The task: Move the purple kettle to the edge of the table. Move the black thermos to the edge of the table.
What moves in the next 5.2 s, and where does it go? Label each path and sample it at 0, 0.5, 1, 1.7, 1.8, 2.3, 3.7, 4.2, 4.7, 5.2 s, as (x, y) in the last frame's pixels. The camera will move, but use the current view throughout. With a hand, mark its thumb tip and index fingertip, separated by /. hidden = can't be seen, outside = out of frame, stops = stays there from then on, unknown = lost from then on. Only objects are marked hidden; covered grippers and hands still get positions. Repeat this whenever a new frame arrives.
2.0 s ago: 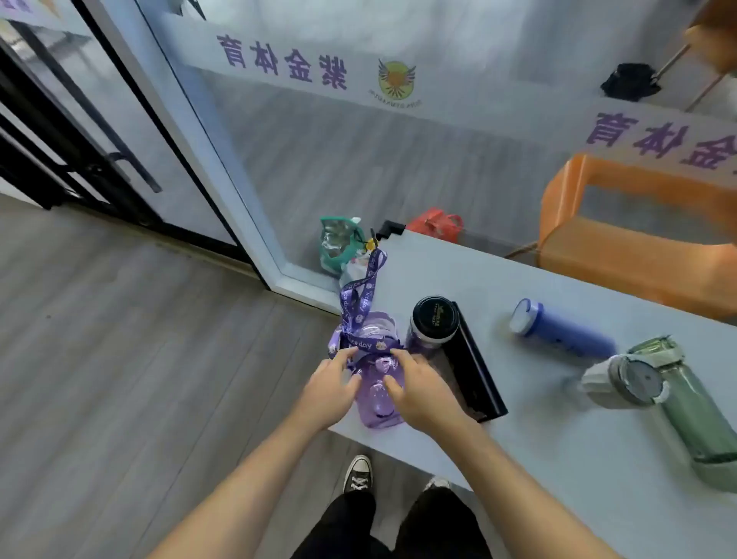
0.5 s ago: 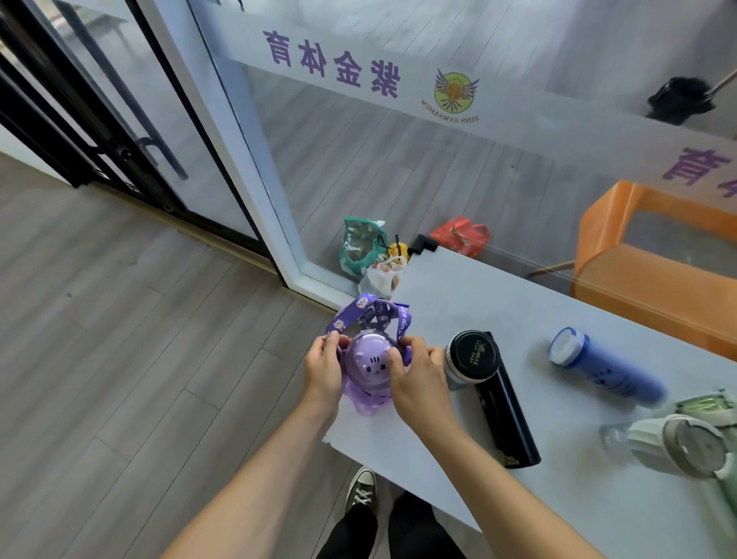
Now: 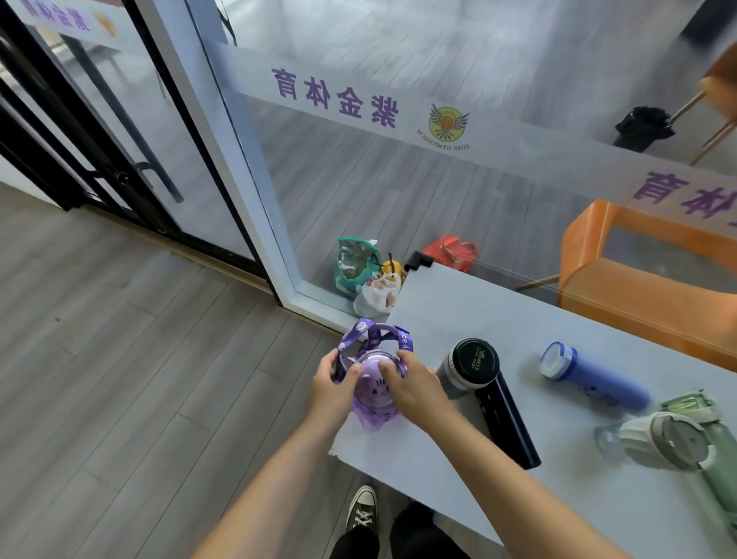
purple kettle with strap: (374, 383) (384, 329) (446, 277) (444, 267) stops
short black tumbler with silver band: (470, 368) (470, 368) (470, 368) (470, 368) (470, 368) (470, 368) (492, 336) (512, 292) (515, 289) (509, 291)
left hand: (356, 365)/(347, 352) (368, 308)/(360, 296) (435, 259)/(444, 242) (427, 247)/(429, 238) (427, 251)/(430, 245) (437, 317)/(448, 306) (512, 357)/(493, 315) (509, 280)/(506, 279) (510, 278)/(508, 275) (495, 298)/(487, 294)
right hand: (385, 364)/(393, 358) (381, 302)/(400, 310) (462, 253)/(463, 270) (469, 244)/(477, 252) (467, 247)/(471, 251) (501, 325)/(495, 322) (510, 331)/(505, 328) (531, 279)/(525, 279) (536, 276)/(531, 277) (556, 307)/(555, 307)

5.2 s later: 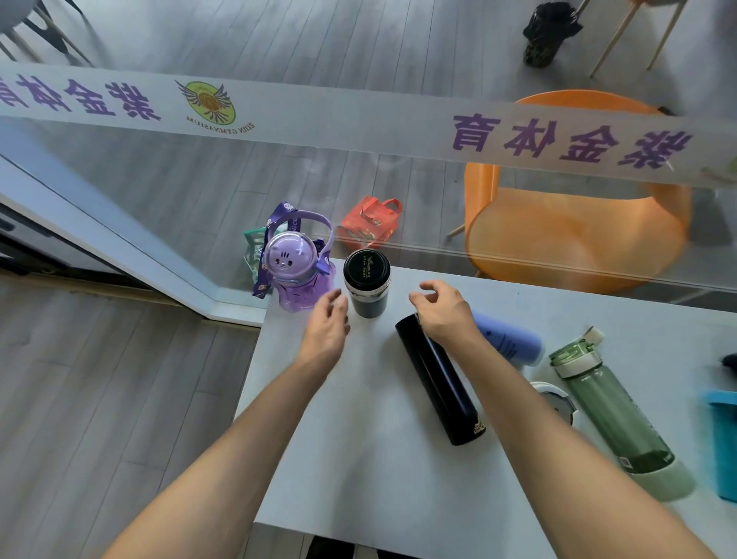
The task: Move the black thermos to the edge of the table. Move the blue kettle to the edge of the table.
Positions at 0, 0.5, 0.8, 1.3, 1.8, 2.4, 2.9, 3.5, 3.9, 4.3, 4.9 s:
tall black thermos: (439, 379) (414, 384) (406, 412) (384, 378) (412, 309) (438, 276) (446, 280) stops
blue bottle with white lid: (507, 339) (507, 339) (507, 339) (507, 339) (507, 339) (507, 339) (507, 339) (507, 339) (507, 339) (477, 336) (545, 296)
left hand: (342, 299)/(342, 292) (389, 378)/(391, 374) (381, 394)/(388, 391) (365, 374)/(376, 353) (377, 305)/(377, 246) (375, 289)/(386, 244) (373, 288)/(385, 245) (399, 317)/(404, 277) (444, 359)/(431, 332) (453, 358)/(449, 332) (498, 354)/(501, 326)
right hand: (412, 292)/(419, 286) (410, 380)/(422, 369) (388, 406)/(412, 390) (370, 388)/(398, 357) (399, 323)/(420, 286) (425, 288)/(445, 252) (433, 292)/(457, 256) (481, 335)/(503, 297) (481, 350)/(479, 314) (467, 359)/(463, 316) (524, 317)/(542, 277)

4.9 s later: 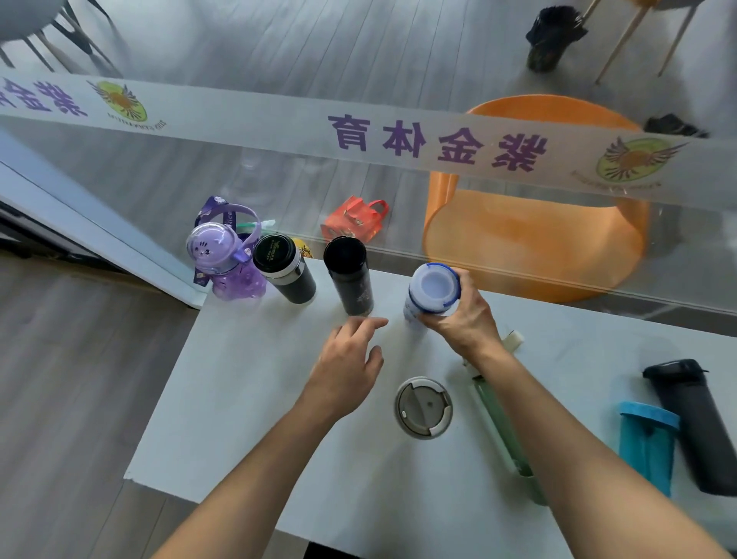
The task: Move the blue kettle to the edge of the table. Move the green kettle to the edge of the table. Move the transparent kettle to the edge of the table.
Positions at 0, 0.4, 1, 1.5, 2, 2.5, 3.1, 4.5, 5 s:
green translucent bottle: (502, 421) (502, 421) (502, 421) (514, 419) (535, 337) (536, 305) (530, 308) (522, 306) (522, 306)
transparent bottle with grey lid: (423, 407) (423, 407) (423, 407) (426, 403) (426, 403) (428, 402) (427, 403) (579, 345) (590, 334)
left hand: (376, 346)/(385, 319) (366, 358)/(374, 330) (443, 442)/(447, 388) (438, 440)/(446, 386) (445, 439)/(450, 386) (447, 438)/(451, 385) (442, 446)/(432, 382) (541, 454)/(538, 415) (565, 468)/(558, 426)
right hand: (412, 313)/(439, 275) (408, 312)/(437, 276) (507, 385)/(532, 360) (477, 384)/(512, 360) (503, 326)/(538, 291) (513, 310)/(555, 277) (509, 330)/(556, 300) (581, 370)/(609, 328) (593, 357)/(622, 317)

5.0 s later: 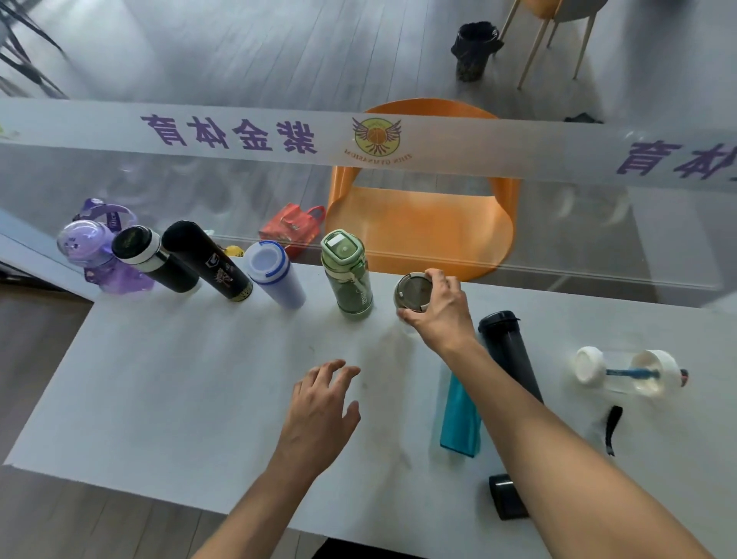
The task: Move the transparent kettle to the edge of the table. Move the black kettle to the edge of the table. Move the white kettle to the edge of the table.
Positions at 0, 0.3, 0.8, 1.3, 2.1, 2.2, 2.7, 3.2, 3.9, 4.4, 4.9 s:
dark grey bottle with black flip lid: (510, 355) (510, 355) (510, 355) (531, 343) (503, 301) stops
white and clear straw bottle: (628, 371) (628, 371) (628, 371) (628, 371) (628, 371) (628, 371) (628, 371) (628, 371) (622, 364) (593, 325) (570, 309)
left hand: (353, 399)/(356, 366) (363, 400)/(366, 368) (447, 393)/(452, 365) (503, 352)/(495, 333) (478, 336)/(480, 298) (478, 336)/(481, 297) (457, 388)/(449, 365) (469, 395)/(460, 363) (611, 368)/(621, 343) (594, 348)/(578, 315) (578, 331)/(557, 309)
right hand: (399, 310)/(426, 275) (400, 314)/(435, 274) (509, 349)/(535, 329) (515, 341)/(533, 315) (497, 320)/(518, 288) (497, 322)/(517, 289) (485, 383)/(490, 376) (552, 387)/(555, 379) (662, 363)/(639, 378) (628, 330)/(659, 317) (586, 317)/(591, 322)

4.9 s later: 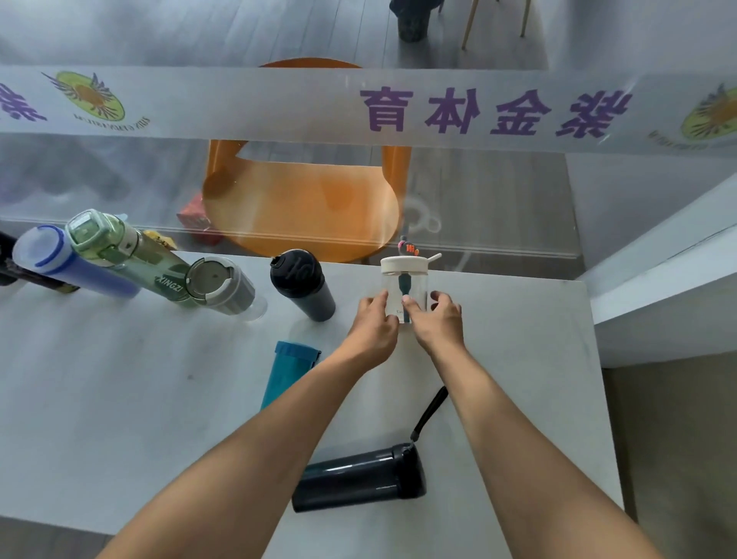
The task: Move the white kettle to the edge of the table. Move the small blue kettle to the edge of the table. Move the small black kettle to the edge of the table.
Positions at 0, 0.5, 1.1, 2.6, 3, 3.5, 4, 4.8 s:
white and clear straw bottle: (405, 287) (403, 301) (398, 304) (394, 300) stops
small teal blue bottle: (289, 373) (289, 373) (289, 373) (449, 377) (486, 322) (485, 311) stops
glossy black bottle with wrist strap: (359, 478) (359, 478) (359, 478) (359, 478) (359, 478) (359, 478) (378, 467) (546, 391)
left hand: (392, 311)/(384, 288) (385, 327)/(376, 300) (380, 336)/(376, 293) (430, 413)/(432, 362) (453, 365)/(467, 323) (455, 361)/(460, 317) (372, 512)/(377, 451) (508, 435)/(527, 384)
right hand: (408, 296)/(427, 299) (386, 336)/(416, 313) (384, 331)/(411, 306) (473, 397)/(463, 377) (510, 338)/(504, 319) (507, 334)/(502, 311) (445, 471)/(440, 482) (528, 412)/(568, 397)

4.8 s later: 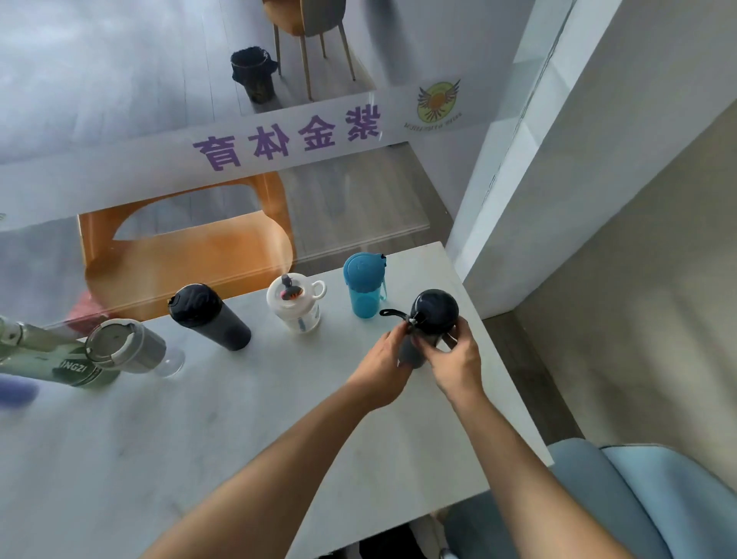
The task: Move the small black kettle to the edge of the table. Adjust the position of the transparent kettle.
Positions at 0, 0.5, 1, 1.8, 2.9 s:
glossy black bottle with wrist strap: (427, 324) (435, 271) stops
left hand: (404, 363)/(406, 322) (416, 315)/(417, 273) (402, 316)/(405, 295) outside outside
right hand: (412, 339)/(438, 319) (424, 286)/(444, 261) (434, 307)/(446, 303) (0, 489)/(35, 392) outside

